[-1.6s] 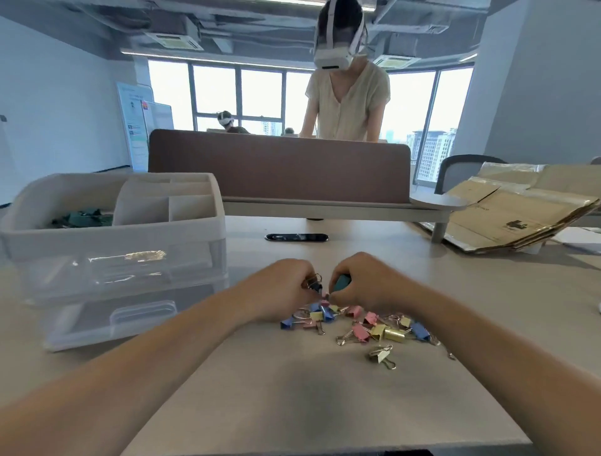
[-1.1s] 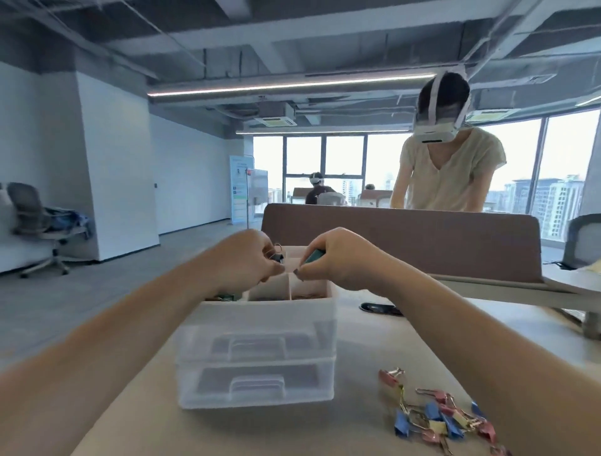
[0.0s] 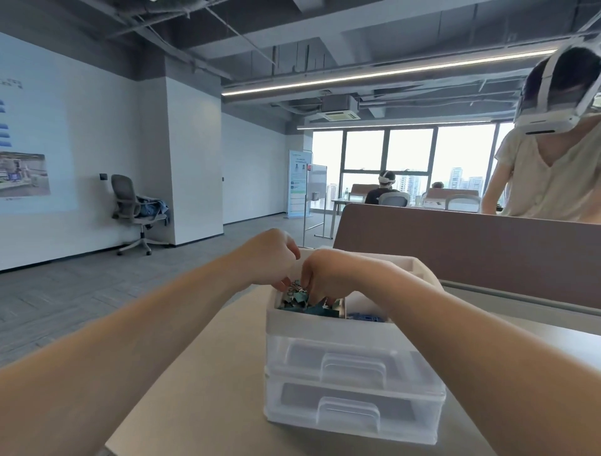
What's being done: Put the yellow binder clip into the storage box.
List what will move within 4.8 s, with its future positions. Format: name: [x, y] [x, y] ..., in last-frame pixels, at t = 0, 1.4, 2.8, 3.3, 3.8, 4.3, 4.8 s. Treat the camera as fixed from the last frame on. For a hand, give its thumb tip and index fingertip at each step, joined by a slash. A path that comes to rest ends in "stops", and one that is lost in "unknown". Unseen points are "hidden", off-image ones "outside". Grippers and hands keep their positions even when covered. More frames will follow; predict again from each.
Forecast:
left hand: [280, 257]/[300, 258] [365, 290]/[379, 300] outside outside outside outside outside
right hand: [312, 298]/[308, 289] [392, 290]/[379, 301] outside outside outside outside outside

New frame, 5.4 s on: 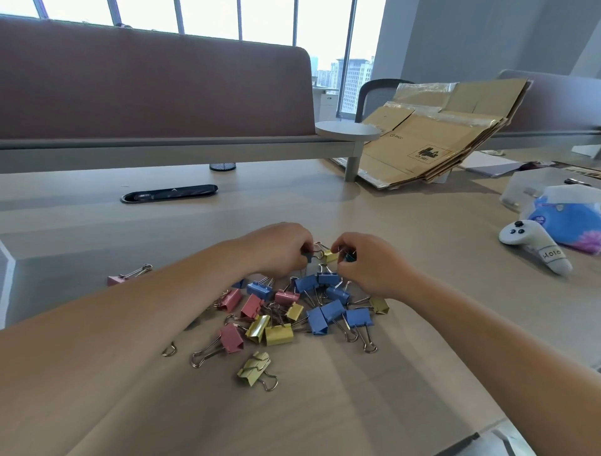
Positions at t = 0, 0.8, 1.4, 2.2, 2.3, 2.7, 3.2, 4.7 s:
teal binder clips: [309, 255] [110, 233] hidden hidden hidden hidden hidden hidden
teal binder clips: [349, 256] [151, 255] hidden hidden hidden hidden hidden hidden
bunch of blue binder clips: [174, 320] [174, 320] [174, 320] [174, 320] [174, 320] [174, 320] [150, 317] [156, 278]
left hand: [307, 257]/[312, 250] [121, 253]/[115, 243] unknown
right hand: [338, 262]/[330, 250] [137, 265]/[154, 246] unknown

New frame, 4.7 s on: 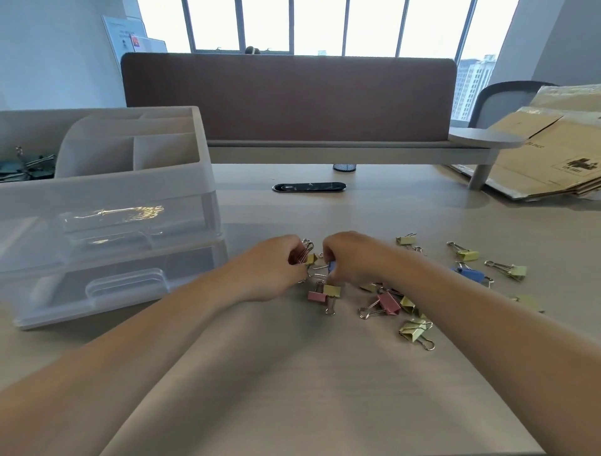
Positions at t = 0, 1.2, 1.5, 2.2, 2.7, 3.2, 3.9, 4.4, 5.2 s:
bunch of blue binder clips: [304, 252] hidden hidden [379, 239] [389, 254] [393, 237] [235, 142] [137, 106] [140, 136]
bunch of blue binder clips: [332, 266] [462, 267] [444, 270] [447, 248] [449, 249] [447, 250] [307, 168] [157, 87] [154, 127]
left hand: [304, 266]/[302, 264] [427, 275]/[390, 275] [422, 265]/[394, 268] [367, 242]/[365, 252] [401, 248]/[378, 256] [398, 250]/[383, 255] [239, 153]/[221, 169] [126, 115]/[108, 118] [132, 125]/[122, 119]
right hand: [329, 275]/[335, 264] [458, 281]/[472, 270] [445, 276]/[438, 259] [436, 248]/[430, 242] [429, 252]/[437, 256] [427, 253]/[438, 262] [286, 164]/[289, 173] [144, 98]/[147, 90] [146, 119]/[149, 106]

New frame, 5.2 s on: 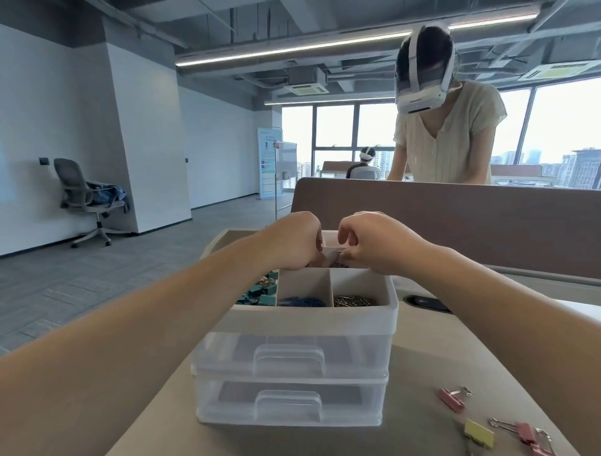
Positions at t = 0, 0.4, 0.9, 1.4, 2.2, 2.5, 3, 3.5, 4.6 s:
left hand: [328, 257]/[317, 249] [327, 252]/[321, 243] [532, 333]/[500, 346] outside outside outside outside outside outside
right hand: [337, 251]/[339, 240] [350, 242]/[350, 244] [499, 317]/[500, 329] outside outside outside outside outside outside

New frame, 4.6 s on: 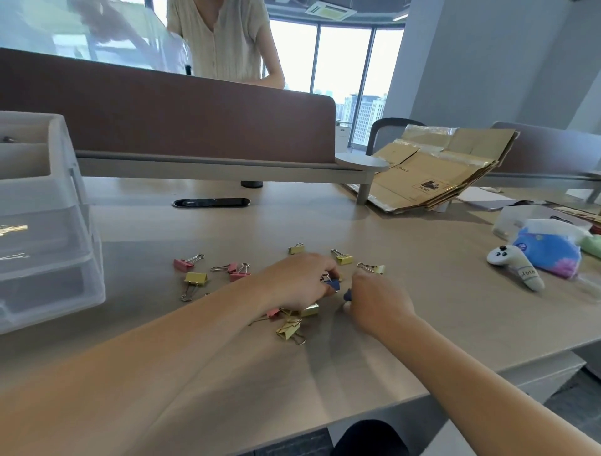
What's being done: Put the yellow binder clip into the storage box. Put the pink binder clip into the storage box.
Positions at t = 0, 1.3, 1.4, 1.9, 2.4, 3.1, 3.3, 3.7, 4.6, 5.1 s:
bunch of blue binder clips: [332, 282] outside outside outside hidden hidden hidden hidden hidden hidden
bunch of blue binder clips: [348, 295] outside outside outside hidden hidden hidden hidden hidden hidden
bunch of yellow binder clips: [195, 279] [195, 279] [195, 279] [195, 279] [195, 279] [196, 282] [201, 283] [218, 285] [255, 291] [253, 276]
bunch of yellow binder clips: [306, 310] [306, 310] [306, 310] [306, 310] [306, 310] [306, 310] [306, 310] [306, 310] [306, 310] [290, 299]
left hand: [336, 286]/[341, 279] outside outside outside [32, 123]/[12, 136] [204, 266]/[207, 259] [207, 279]/[206, 276] [209, 268]/[209, 265] [259, 291]/[255, 288] [245, 269]/[260, 271]
right hand: [352, 294]/[356, 284] outside outside outside [77, 137]/[47, 147] [233, 268]/[222, 268] [222, 281]/[216, 286] [231, 297]/[214, 299] [309, 273]/[290, 279] [280, 301]/[297, 294]

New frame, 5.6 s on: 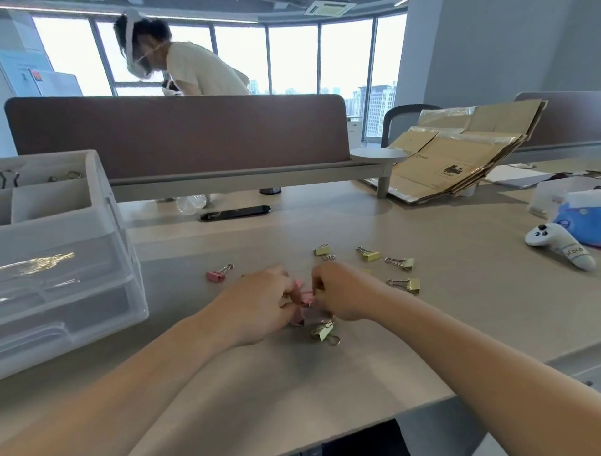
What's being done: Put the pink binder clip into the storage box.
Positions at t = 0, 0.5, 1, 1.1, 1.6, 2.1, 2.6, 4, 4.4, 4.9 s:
bunch of yellow binder clips: [286, 301] [322, 327] [311, 320] [302, 315] [161, 221] outside hidden outside hidden hidden
bunch of yellow binder clips: [328, 302] [335, 304] [334, 300] [328, 299] [208, 204] [5, 113] [24, 129] outside hidden hidden
left hand: [299, 301]/[302, 303] [322, 337]/[328, 319] [316, 332]/[313, 316] [310, 327]/[311, 307] [175, 231]/[174, 208] outside outside/[8, 154] outside [59, 163]/[60, 169] [294, 238]/[294, 234]
right hand: [319, 292]/[319, 293] [330, 292]/[341, 294] [324, 308]/[341, 298] [326, 308]/[346, 302] [186, 206]/[218, 224] outside/[51, 140] [18, 133]/[62, 150] outside [96, 162]/[91, 167] [316, 226]/[310, 230]

